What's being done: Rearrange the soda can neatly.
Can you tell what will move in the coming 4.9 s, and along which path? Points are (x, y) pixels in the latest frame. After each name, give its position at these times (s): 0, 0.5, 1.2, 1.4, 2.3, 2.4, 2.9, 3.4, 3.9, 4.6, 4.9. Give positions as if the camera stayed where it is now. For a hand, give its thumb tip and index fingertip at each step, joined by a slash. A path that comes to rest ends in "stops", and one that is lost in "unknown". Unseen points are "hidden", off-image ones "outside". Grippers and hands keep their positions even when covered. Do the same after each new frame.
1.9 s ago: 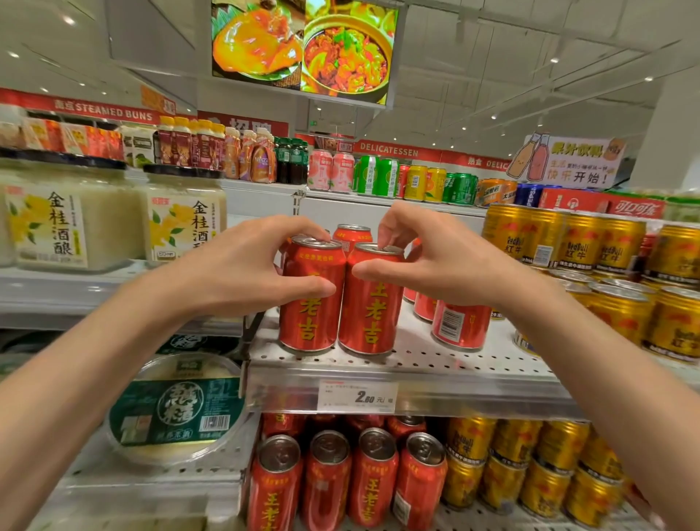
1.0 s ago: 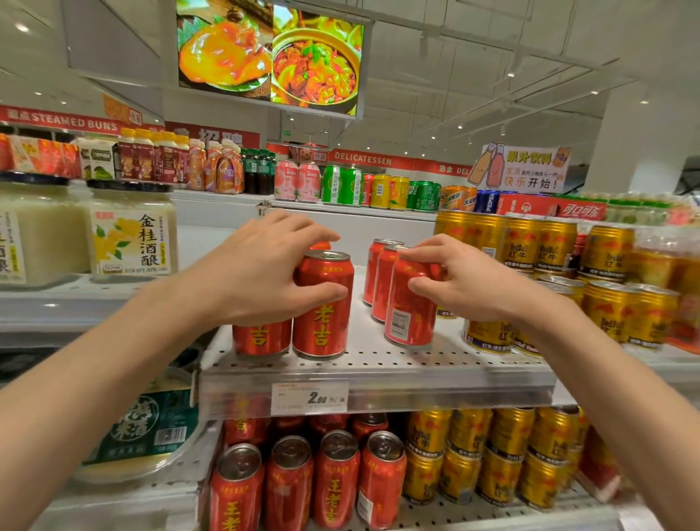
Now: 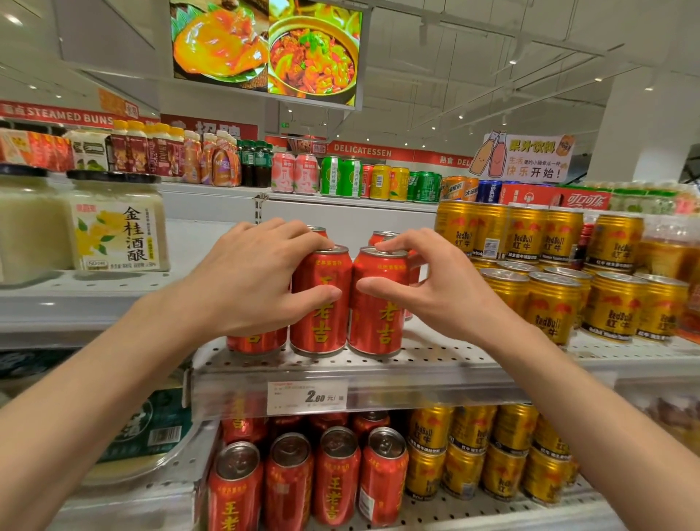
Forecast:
red Wanglaoji can: (413, 279) (413, 279) (409, 279) (427, 280) (430, 304) stops
left hand: (347, 286)/(335, 245) (349, 288)/(338, 243) (400, 285)/(393, 247) (401, 284)/(394, 244) (335, 215)/(325, 196) (300, 209)/(288, 192) (286, 234)/(278, 233) (301, 226)/(294, 232) (316, 234)/(299, 231) stops
right hand: (365, 281)/(376, 247) (392, 262)/(380, 240) (397, 254)/(412, 243) (422, 256)/(436, 241) (381, 255)/(378, 234) (372, 257)/(369, 245) (378, 252)/(369, 248) (380, 251)/(371, 248) (367, 209)/(361, 221) (305, 237)/(314, 233) (308, 236)/(319, 234)

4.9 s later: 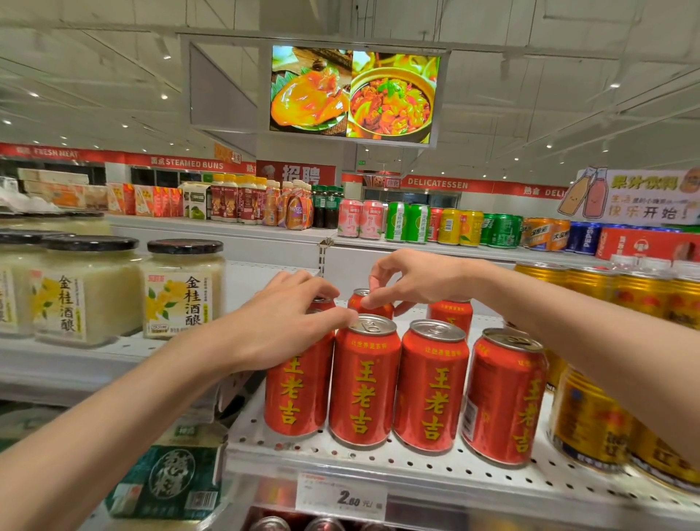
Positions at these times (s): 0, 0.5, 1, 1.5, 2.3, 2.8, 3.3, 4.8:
red Wanglaoji can: (450, 314) (450, 314) (451, 317) (422, 315) stops
left hand: (359, 312)/(345, 294) (359, 311)/(350, 290) (355, 307)/(357, 299) (357, 310)/(359, 300) (378, 349)/(372, 303) (386, 382)/(379, 311) (389, 390)/(377, 310) outside
right hand: (359, 301)/(373, 296) (389, 287)/(384, 293) (434, 296)/(435, 290) (409, 299)/(407, 297) (418, 289)/(409, 289) (421, 370)/(416, 312) (494, 415)/(459, 324) outside

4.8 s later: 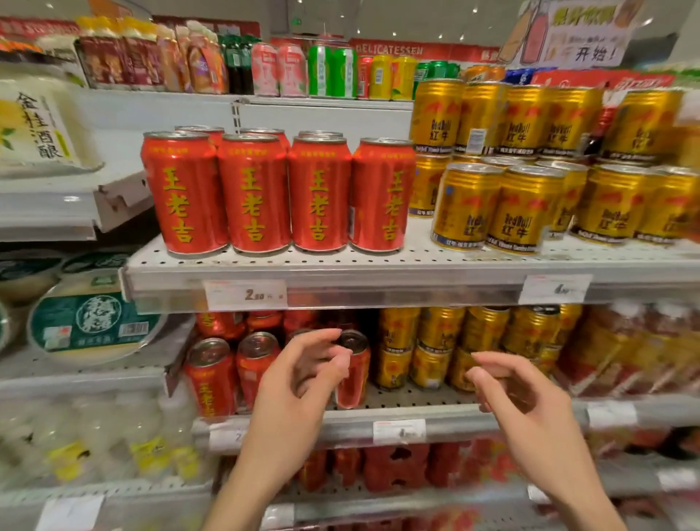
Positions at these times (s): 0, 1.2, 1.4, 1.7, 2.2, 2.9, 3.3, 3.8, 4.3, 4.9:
gold Red Bull can: (524, 208) (524, 208) (527, 210) (525, 211) (537, 124) (480, 126) (463, 126) stops
gold Red Bull can: (503, 162) (503, 162) (503, 162) (503, 162) (503, 162) (503, 162) (504, 194) (529, 203) stops
left hand: (342, 362)/(342, 336) (502, 202)/(481, 152) (498, 202)/(467, 140) (485, 203)/(453, 140) (493, 199)/(437, 132) (499, 199)/(439, 133) (516, 164)/(479, 123) (504, 185)/(470, 131) (505, 183)/(467, 130) (503, 176)/(469, 125)
right hand: (473, 372)/(470, 362) (609, 200)/(593, 179) (559, 198)/(531, 165) (547, 197)/(537, 168) (559, 92)/(554, 68) (509, 93)/(497, 67) (505, 179)/(508, 162) (528, 183)/(540, 169) (532, 187)/(539, 170) (529, 201)/(530, 166)

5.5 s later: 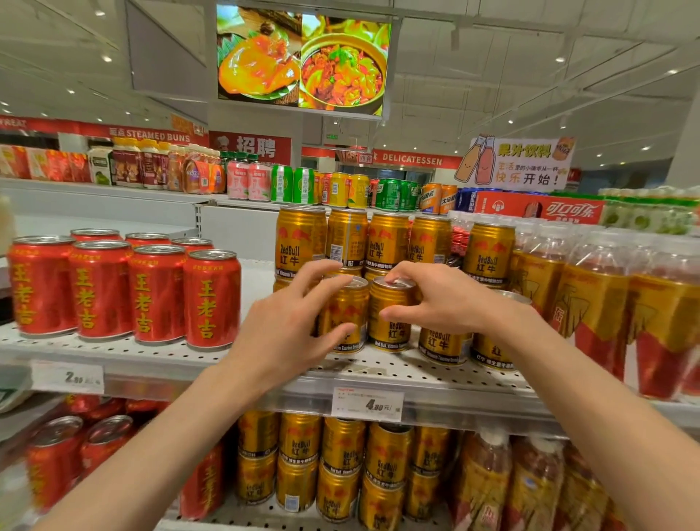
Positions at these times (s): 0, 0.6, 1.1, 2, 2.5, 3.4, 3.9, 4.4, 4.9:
gold Red Bull can: (287, 290) (287, 290) (287, 290) (287, 290) (287, 290) (300, 307) stops
gold Red Bull can: (444, 334) (444, 334) (453, 324) (451, 322) (449, 322) (443, 320) stops
gold Red Bull can: (498, 334) (498, 334) (498, 334) (502, 330) (494, 328) (487, 324) (488, 325) (495, 325) (495, 325)
left hand: (354, 329)/(349, 277) (358, 327)/(363, 275) (419, 318)/(413, 279) (463, 317)/(446, 276) (455, 321)/(439, 283) (353, 319)/(273, 259) (342, 316)/(275, 266) (346, 446)/(332, 405) outside/(376, 506)
right hand: (377, 314)/(383, 279) (376, 315)/(401, 293) (441, 319)/(449, 298) (486, 325)/(486, 287) (483, 323)/(490, 282) (439, 336)/(496, 281) (445, 335)/(515, 277) (482, 488)/(492, 436) outside

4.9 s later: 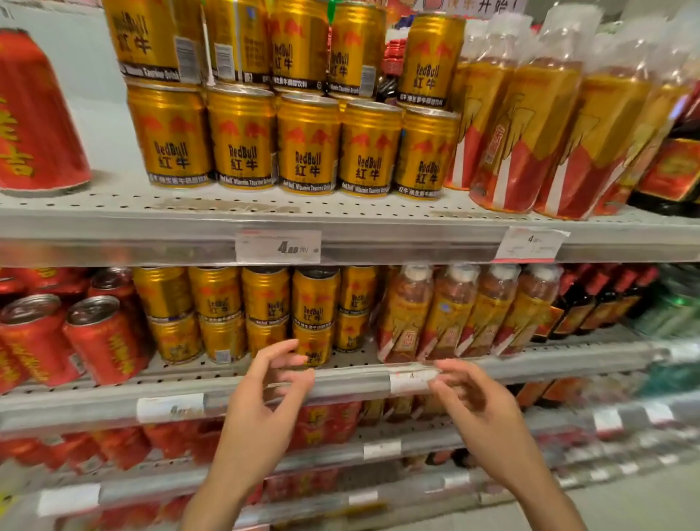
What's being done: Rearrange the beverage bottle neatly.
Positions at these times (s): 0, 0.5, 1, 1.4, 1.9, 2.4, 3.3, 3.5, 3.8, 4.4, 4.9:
Dongpeng energy drink bottle: (530, 115) (530, 115) (530, 115) (530, 115) (503, 134) (495, 132) (487, 132) (491, 132) (489, 133) (489, 131) (475, 130)
Dongpeng energy drink bottle: (596, 129) (596, 129) (596, 129) (596, 129) (569, 142) (579, 140) (568, 133) (552, 135) (546, 135) (562, 130) (561, 129)
left hand: (307, 373)/(300, 344) (481, 348)/(469, 323) (547, 297)/(549, 271) (590, 148)/(567, 92) (610, 47)/(593, 1) (584, 51)/outside (564, 81)/(505, 39) (572, 80)/(509, 41) (567, 83)/(508, 44) (580, 82)/(506, 43) (576, 142)/(499, 73)
right hand: (435, 381)/(434, 369) (555, 348)/(547, 338) (622, 300)/(616, 291) (695, 143)/outside (640, 31)/(619, 24) (650, 35)/(623, 4) (600, 104)/outside (576, 139)/(580, 6) (571, 139)/(574, 11) (593, 122)/outside (618, 176)/(678, 119)

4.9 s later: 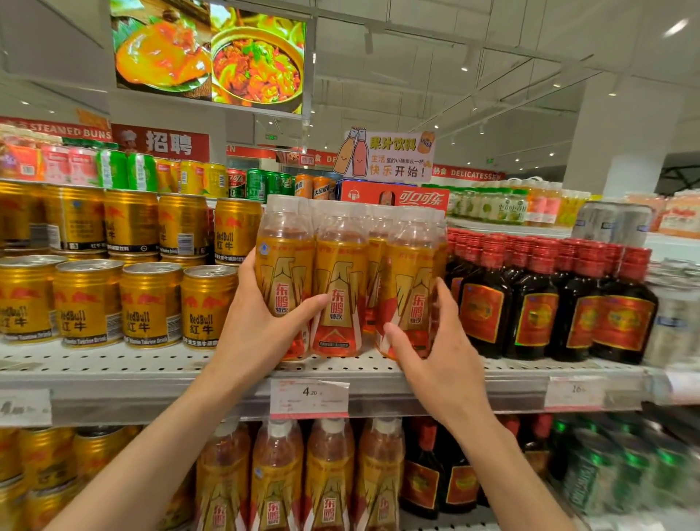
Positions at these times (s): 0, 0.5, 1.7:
Dongpeng energy drink bottle: (408, 285) (392, 284) (382, 279)
left hand: (329, 296)/(266, 241) (319, 293)/(269, 244) (332, 298)/(243, 222)
right hand: (385, 326)/(440, 272) (368, 317)/(420, 274) (352, 303)/(424, 254)

